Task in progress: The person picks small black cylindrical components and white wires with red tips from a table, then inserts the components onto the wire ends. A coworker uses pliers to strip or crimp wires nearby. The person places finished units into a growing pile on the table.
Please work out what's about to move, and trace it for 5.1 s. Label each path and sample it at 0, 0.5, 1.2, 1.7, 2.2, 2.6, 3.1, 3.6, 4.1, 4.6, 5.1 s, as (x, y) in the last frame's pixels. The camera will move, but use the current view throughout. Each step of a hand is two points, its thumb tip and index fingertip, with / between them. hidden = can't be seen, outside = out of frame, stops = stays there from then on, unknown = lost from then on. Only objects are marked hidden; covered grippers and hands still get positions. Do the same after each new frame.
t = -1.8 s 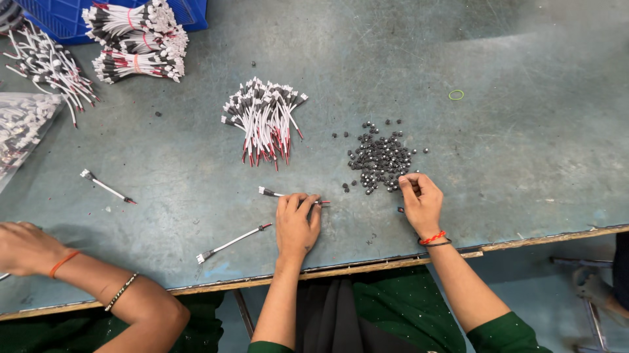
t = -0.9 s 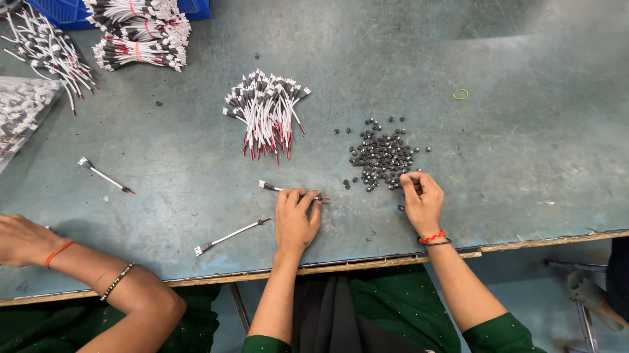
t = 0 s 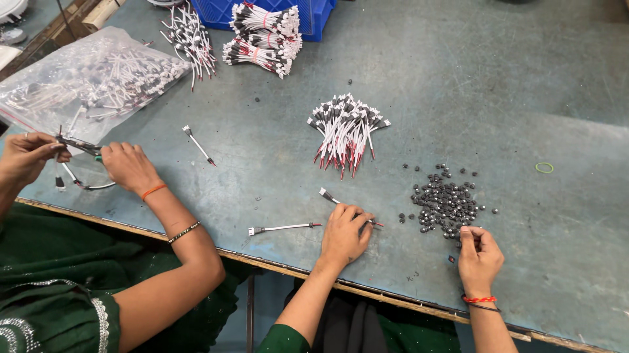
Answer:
white wire with connector and red tip: (350, 210) (350, 210) (350, 210) (350, 210) (350, 210) (350, 210) (350, 210) (350, 210) (350, 210) (337, 213) (345, 209)
left hand: (370, 227)/(372, 217) (369, 226)/(370, 216) (347, 223)/(347, 215) (344, 214)/(346, 207) (343, 223)/(344, 215) (344, 223)/(346, 215) (339, 226)/(342, 219) (340, 227)/(342, 220) (339, 229)/(344, 221) (333, 239)/(339, 231) (341, 234)/(346, 226)
right hand: (466, 229)/(467, 230) (465, 228)/(465, 229) (445, 225)/(444, 226) (445, 219)/(445, 221) (446, 226)/(445, 227) (446, 225)/(446, 226) (440, 228)/(439, 230) (440, 228)/(439, 231) (411, 236)/(414, 240) (340, 246)/(342, 231) (351, 239)/(354, 226)

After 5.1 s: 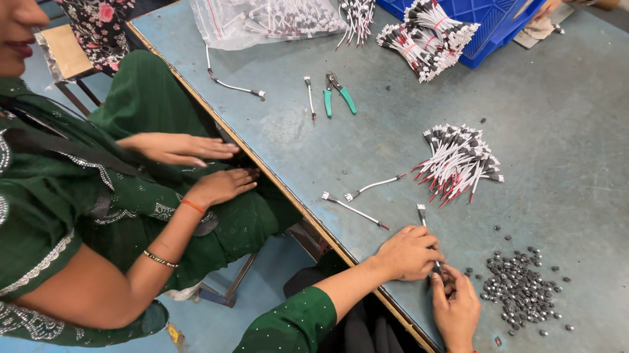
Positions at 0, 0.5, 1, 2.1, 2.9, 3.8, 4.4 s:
white wire with connector and red tip: (429, 241) (432, 240) (432, 238) (433, 229) (450, 256) (446, 259) (434, 227)
left hand: (430, 265)/(440, 261) (432, 262)/(442, 259) (432, 261)/(442, 259) (435, 249)/(446, 247) (462, 268)/(472, 250) (452, 201)/(462, 217) (482, 183)/(467, 194)
right hand: (436, 276)/(447, 267) (438, 274)/(449, 266) (440, 272)/(450, 266) (486, 266)/(496, 254) (470, 283)/(469, 282) (472, 302)/(469, 300) (464, 255)/(461, 263)

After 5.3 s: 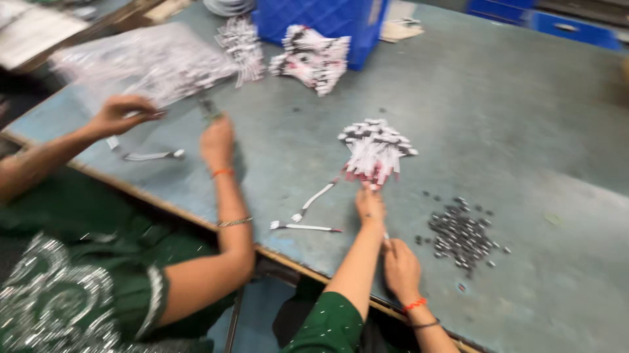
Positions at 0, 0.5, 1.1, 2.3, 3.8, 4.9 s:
white wire with connector and red tip: (381, 223) (381, 211) (410, 231) (360, 218) (364, 203) (387, 204)
left hand: (363, 171)/(375, 186) (372, 169)/(370, 178) (411, 192)/(401, 199) (365, 178)/(361, 189) (328, 162)/(344, 173) (398, 164)/(388, 178)
right hand: (389, 243)/(387, 242) (388, 230)/(393, 237) (411, 247)/(412, 254) (365, 237)/(370, 246) (374, 222)/(376, 218) (396, 218)/(392, 231)

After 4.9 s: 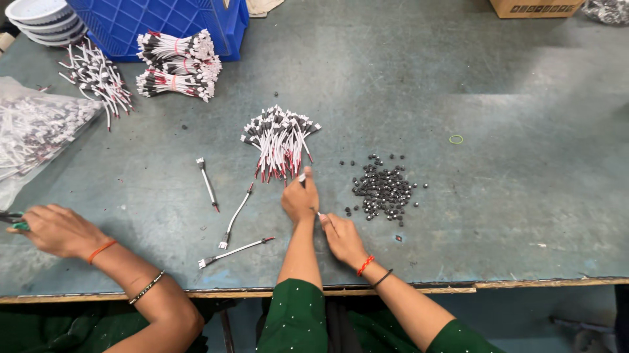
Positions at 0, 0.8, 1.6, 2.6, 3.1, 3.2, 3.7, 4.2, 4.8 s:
left hand: (308, 167)/(307, 180) (313, 174)/(309, 192) (313, 171)/(312, 184) (313, 164)/(313, 180) (310, 161)/(311, 179) (309, 161)/(310, 178) (305, 160)/(307, 177) (305, 161)/(306, 179) (263, 163)/(280, 172)

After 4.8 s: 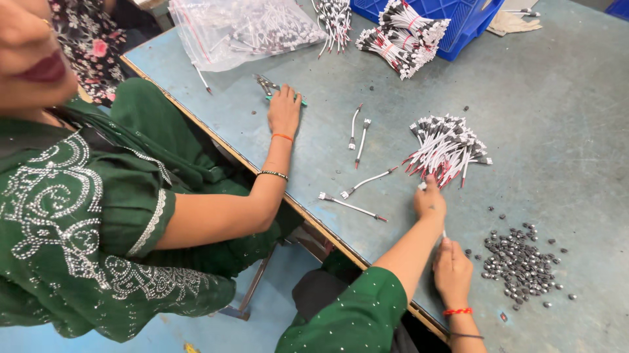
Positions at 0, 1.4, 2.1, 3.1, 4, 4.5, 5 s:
white wire with connector and red tip: (438, 221) (437, 206) (436, 208) (441, 211) (433, 203) (427, 199) (448, 221)
left hand: (427, 163)/(432, 181) (446, 162)/(437, 169) (447, 167)/(434, 183) (459, 178)/(442, 189) (419, 158)/(430, 183) (417, 150)/(420, 181) (462, 183)/(447, 195)
right hand: (445, 241)/(437, 256) (446, 230)/(435, 237) (444, 226)/(432, 237) (439, 230)/(431, 248) (426, 218)/(428, 224) (430, 218)/(423, 234) (447, 239)/(439, 254)

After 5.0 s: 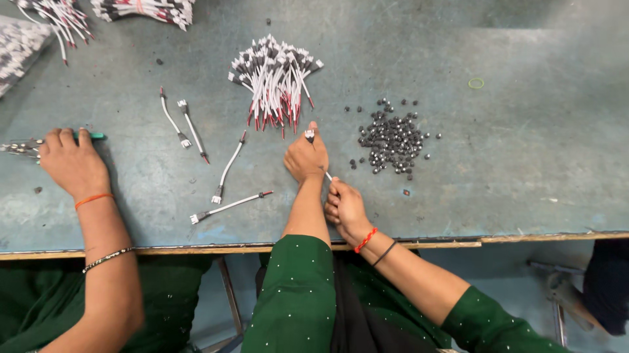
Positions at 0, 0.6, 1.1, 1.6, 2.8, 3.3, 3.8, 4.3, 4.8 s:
white wire with connector and red tip: (323, 168) (311, 188) (331, 215) (489, 157) (472, 191) stops
white wire with connector and red tip: (231, 205) (231, 205) (231, 205) (230, 199) (272, 196) (278, 188) (268, 170) (255, 175) (250, 193)
left hand: (314, 123)/(312, 138) (309, 137)/(309, 155) (301, 177)/(316, 196) (252, 198)/(238, 188) (286, 195)/(281, 194) (292, 183)/(288, 182) (279, 161)/(275, 160) (262, 173)/(259, 171) (258, 185)/(254, 187)
right hand: (335, 178)/(337, 195) (351, 196)/(350, 206) (348, 244)/(341, 240) (489, 185)/(491, 179) (398, 207)/(404, 208) (400, 188)/(406, 189) (383, 168)/(391, 172) (391, 183)/(396, 184) (374, 198)/(381, 199)

